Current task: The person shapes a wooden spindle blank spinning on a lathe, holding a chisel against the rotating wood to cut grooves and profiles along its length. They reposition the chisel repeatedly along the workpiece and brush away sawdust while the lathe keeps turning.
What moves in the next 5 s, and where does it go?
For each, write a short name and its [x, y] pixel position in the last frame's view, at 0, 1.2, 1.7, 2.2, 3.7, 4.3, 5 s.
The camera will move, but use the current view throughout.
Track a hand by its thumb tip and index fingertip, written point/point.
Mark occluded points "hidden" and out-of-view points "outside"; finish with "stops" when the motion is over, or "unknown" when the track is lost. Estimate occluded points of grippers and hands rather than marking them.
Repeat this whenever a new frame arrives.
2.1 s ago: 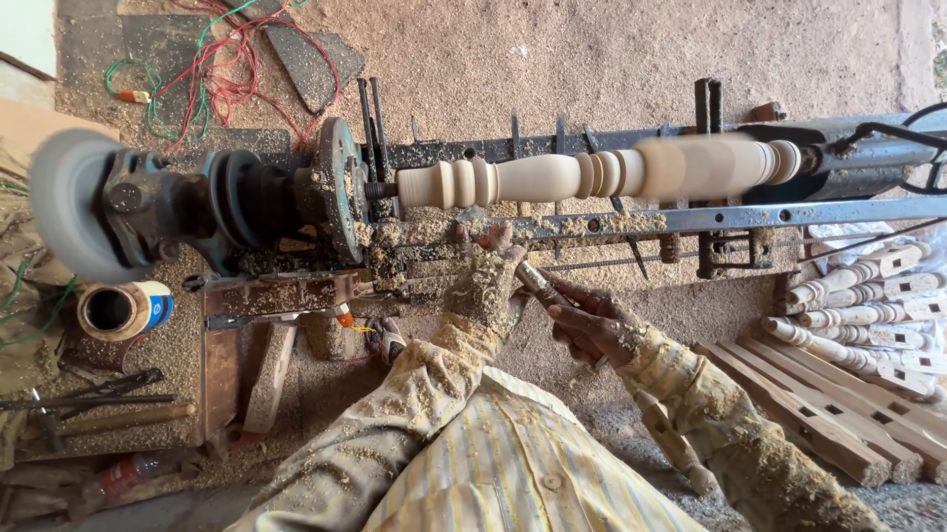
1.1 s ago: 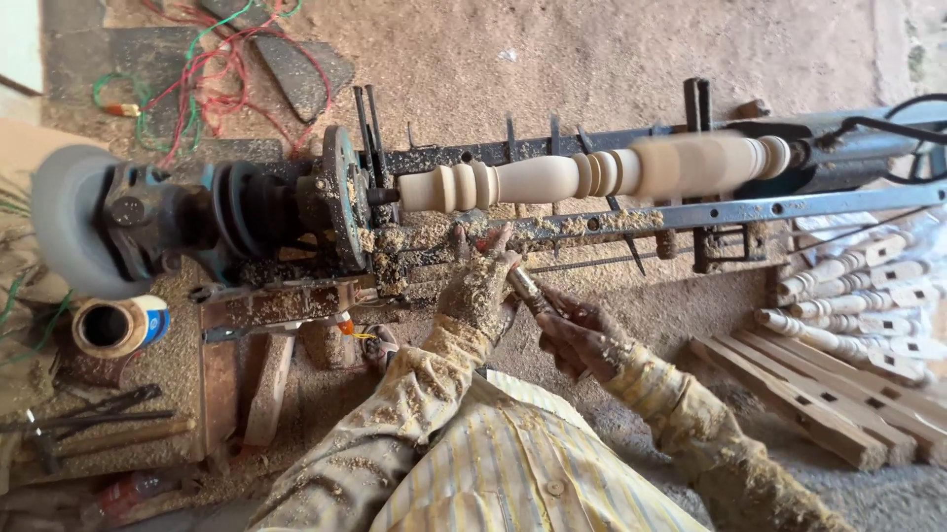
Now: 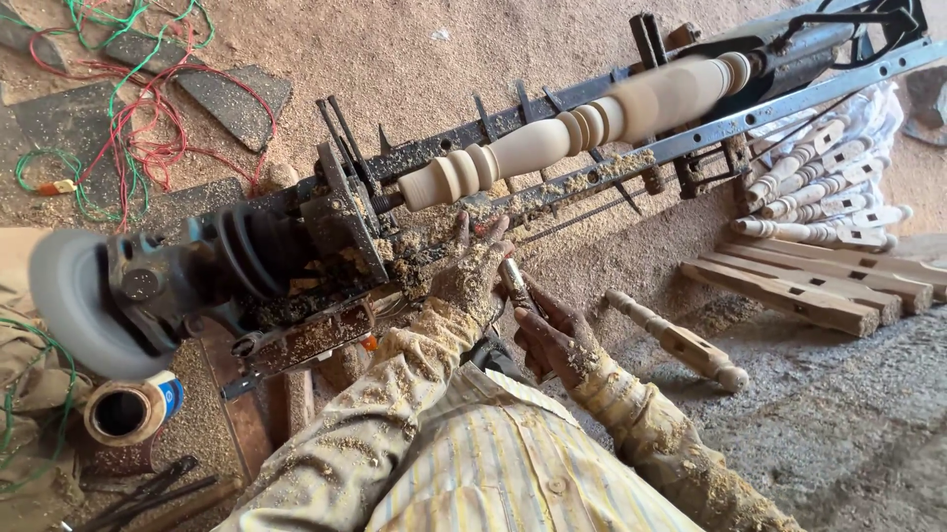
wood-turning chisel: [513, 279] [486, 286] [457, 284] [461, 279] [504, 273] [512, 268] [529, 264]
left hand: [490, 289]/[516, 249] [483, 267]/[490, 243] [472, 260]/[476, 233] [471, 246]/[477, 215] [475, 276]/[493, 231] [476, 278]/[494, 225] [501, 275]/[514, 230]
right hand: [522, 311]/[517, 280] [470, 317]/[487, 275] [426, 312]/[458, 254] [435, 309]/[468, 256] [524, 303]/[508, 273] [536, 295]/[515, 280] [552, 286]/[535, 261]

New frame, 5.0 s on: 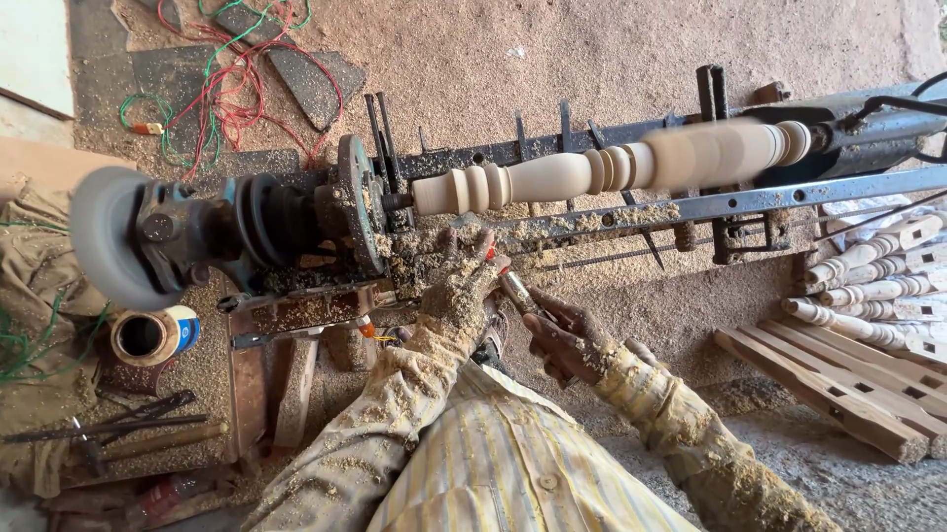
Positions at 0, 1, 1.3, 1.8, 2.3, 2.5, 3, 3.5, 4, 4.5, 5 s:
wood-turning chisel: [516, 290] [536, 271] [543, 267] [565, 258] [562, 259] [559, 261] [552, 268] [540, 274] [533, 277] [526, 285] [514, 288]
left hand: [489, 294]/[508, 253] [513, 269]/[508, 234] [530, 277]/[519, 235] [549, 298]/[531, 234] [542, 299]/[531, 232] [542, 300]/[528, 232] [529, 295]/[521, 236] [517, 297]/[514, 235] [516, 296]/[513, 236] [513, 297]/[513, 237] [499, 285]/[511, 237]
right hand: [530, 318]/[527, 288] [558, 293]/[543, 272] [565, 291]/[574, 299] [596, 272]/[593, 285] [588, 276]/[589, 290] [589, 278]/[582, 289] [579, 287]/[566, 288] [561, 294]/[546, 285] [550, 302]/[541, 296] [535, 310]/[537, 288] [513, 312]/[514, 291]

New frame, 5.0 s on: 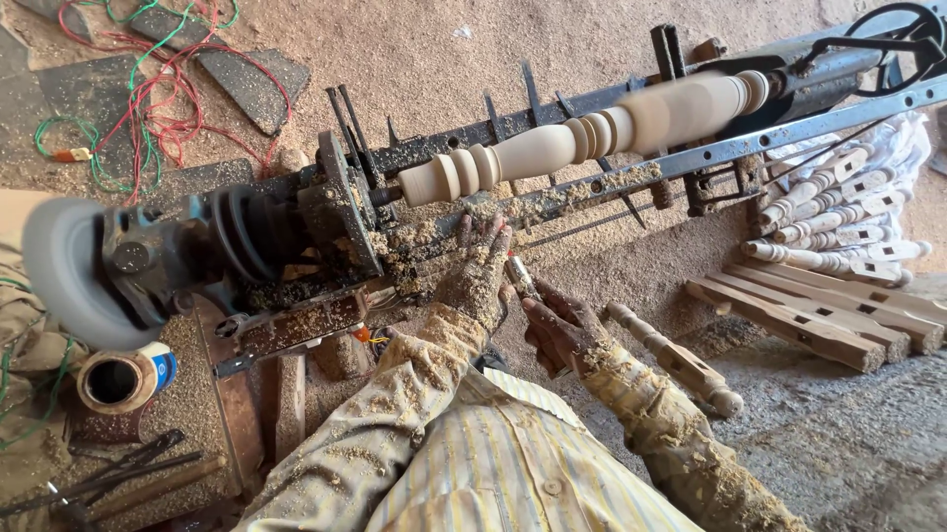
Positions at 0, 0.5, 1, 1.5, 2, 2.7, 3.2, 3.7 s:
wood-turning chisel: [521, 278] [515, 280] [507, 281] [503, 283] [496, 287] [473, 290] [443, 279] [458, 281]
left hand: [501, 278]/[508, 228] [496, 276]/[508, 230] [493, 265]/[501, 223] [487, 272]/[506, 229] [485, 265]/[501, 234] [483, 264]/[505, 235] [472, 262]/[497, 233] [472, 265]/[498, 230]
right hand: [530, 302]/[522, 281] [521, 307]/[517, 283] [506, 308]/[501, 284] [498, 309]/[497, 283] [488, 314]/[495, 285] [453, 313]/[467, 278] [409, 303]/[432, 269] [431, 309]/[440, 272]

